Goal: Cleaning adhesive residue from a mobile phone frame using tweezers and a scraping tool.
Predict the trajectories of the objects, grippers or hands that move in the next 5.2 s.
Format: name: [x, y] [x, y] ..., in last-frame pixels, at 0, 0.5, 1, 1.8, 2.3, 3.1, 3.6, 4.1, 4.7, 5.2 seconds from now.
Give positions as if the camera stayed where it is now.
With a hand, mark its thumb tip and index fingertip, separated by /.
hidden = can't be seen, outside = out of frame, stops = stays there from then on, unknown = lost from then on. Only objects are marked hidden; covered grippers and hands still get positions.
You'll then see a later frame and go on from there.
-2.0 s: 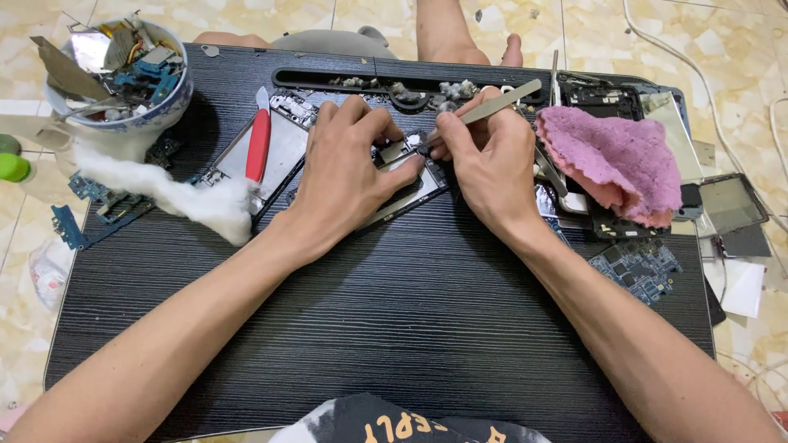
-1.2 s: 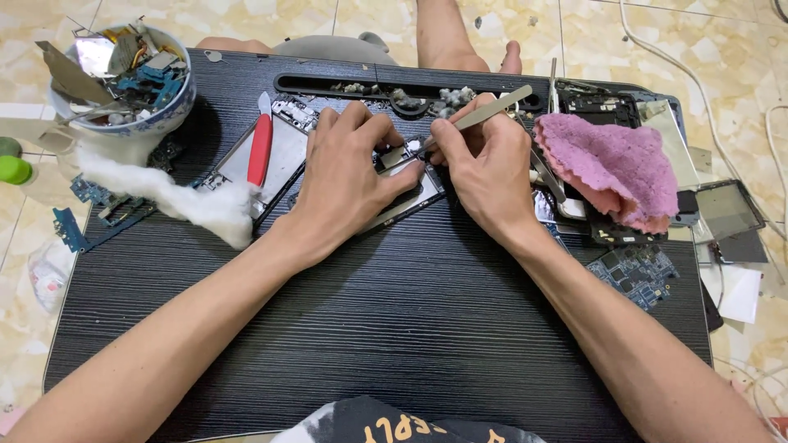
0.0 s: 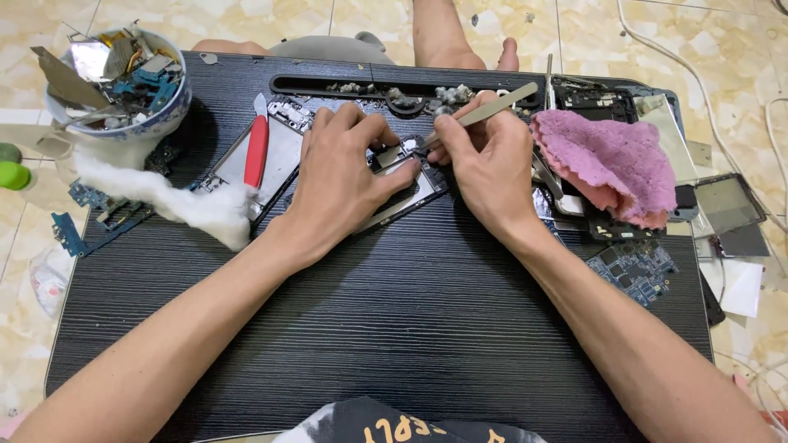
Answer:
curved metal tweezers: [480, 113] [476, 111] [476, 115] [476, 115] [473, 119] [479, 97] stops
left hand: [414, 167]/[388, 147] [415, 166]/[388, 150] [418, 163]/[396, 147] [417, 164]/[396, 145] [426, 164]/[394, 145] [441, 180]/[400, 147] [441, 183]/[398, 150] stops
right hand: [438, 120]/[447, 131] [435, 122]/[444, 132] [443, 123]/[444, 131] [440, 125]/[442, 133] [431, 135]/[434, 135] [436, 117]/[436, 121] stops

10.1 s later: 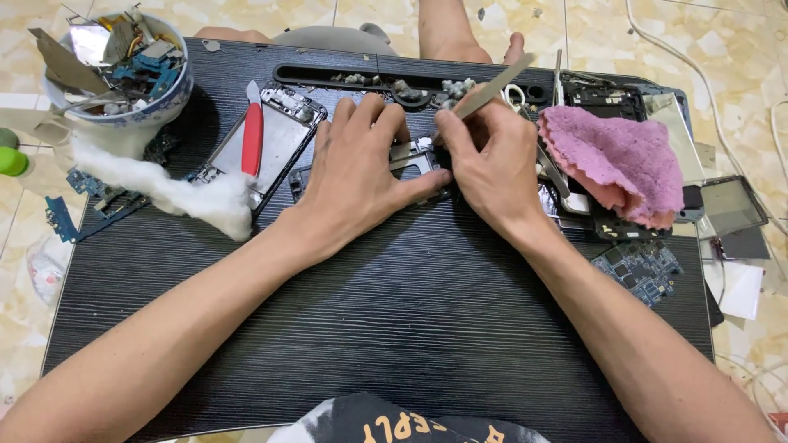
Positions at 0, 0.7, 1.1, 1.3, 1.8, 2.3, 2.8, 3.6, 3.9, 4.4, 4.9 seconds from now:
black and silver phone frame with cutout: [380, 171] [387, 190] [377, 193] [376, 195] [383, 202] stops
curved metal tweezers: [480, 97] [474, 117] [479, 108] [479, 106] [476, 114] [481, 113] [485, 112] [482, 111] [480, 110] [479, 111] [474, 117]
left hand: [442, 178]/[400, 146] [423, 165]/[393, 143] [421, 157]/[386, 140] [419, 155]/[384, 142] [420, 162]/[393, 147] stops

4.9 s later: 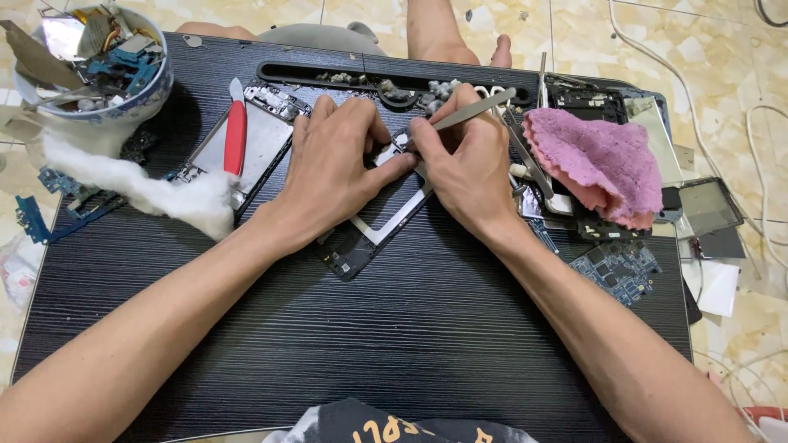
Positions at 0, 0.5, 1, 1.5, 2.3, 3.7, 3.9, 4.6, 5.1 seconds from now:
curved metal tweezers: [461, 116] [462, 119] [467, 116] [458, 126] [452, 130] [459, 136] stops

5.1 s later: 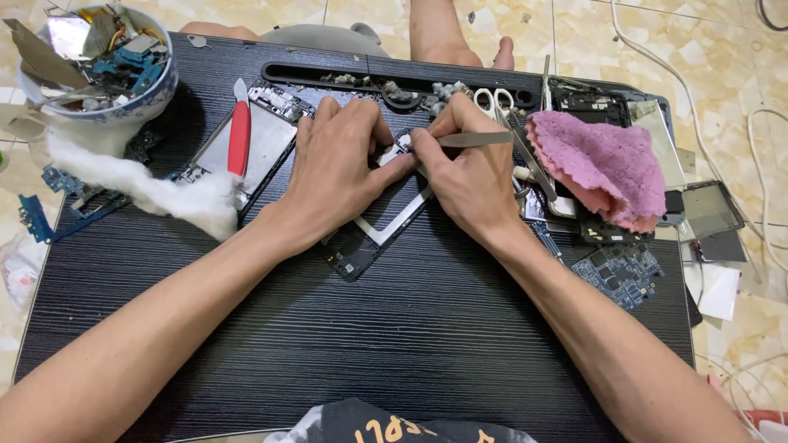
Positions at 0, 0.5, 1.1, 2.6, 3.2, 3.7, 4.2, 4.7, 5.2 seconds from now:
black and silver phone frame with cutout: [373, 201] [375, 201] [375, 201] [382, 180] [367, 200] [380, 193] [388, 172] stops
curved metal tweezers: [461, 140] [464, 138] [461, 138] [480, 130] [487, 134] [492, 130] [499, 130] [490, 127] [456, 141]
left hand: [408, 161]/[381, 146] [410, 161]/[381, 147] [411, 159]/[380, 148] [386, 142]/[375, 142] [400, 131]/[385, 148] [382, 107]/[402, 123] [423, 131]/[423, 105] [413, 158]/[416, 118] [404, 147]/[404, 90]
right hand: [416, 131]/[436, 148] [421, 131]/[437, 144] [415, 133]/[433, 147] [430, 116]/[444, 126] [434, 112]/[447, 121] [433, 109]/[443, 116] [444, 98]/[452, 103] [445, 100]/[458, 99] [408, 125]/[426, 111]

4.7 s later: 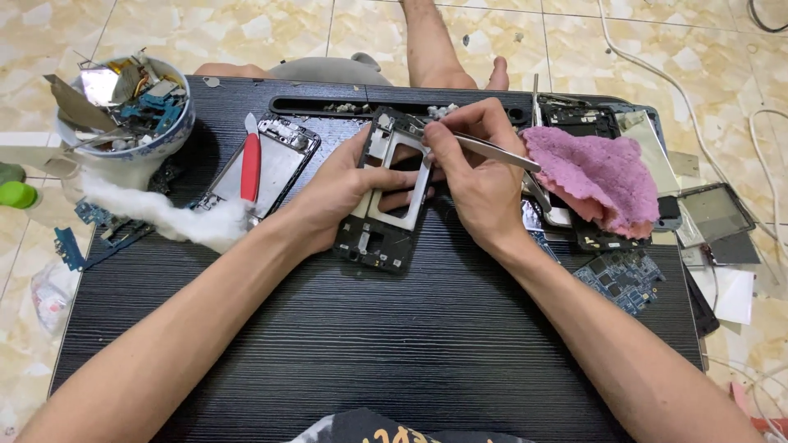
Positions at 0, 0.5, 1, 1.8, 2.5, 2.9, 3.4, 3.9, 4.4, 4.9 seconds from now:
curved metal tweezers: [477, 144] [444, 159] [451, 154] [448, 152] [451, 148] [447, 148] [458, 148] [465, 149] [449, 169] [448, 169]
left hand: [407, 176]/[409, 139] [398, 167]/[397, 114] [399, 173]/[404, 113] [396, 179]/[406, 114] [396, 178]/[406, 114] [400, 175]/[410, 114] [400, 176]/[412, 122] [383, 161]/[393, 104] [399, 163]/[406, 146] [408, 164]/[417, 152]
right hand: [432, 122]/[445, 120] [399, 147]/[414, 134] [398, 136]/[415, 141] [395, 134]/[408, 141] [397, 133]/[410, 141] [395, 132]/[408, 139] [404, 126]/[409, 139] [427, 134]/[434, 120] [411, 146]/[426, 155] [413, 145]/[427, 159]

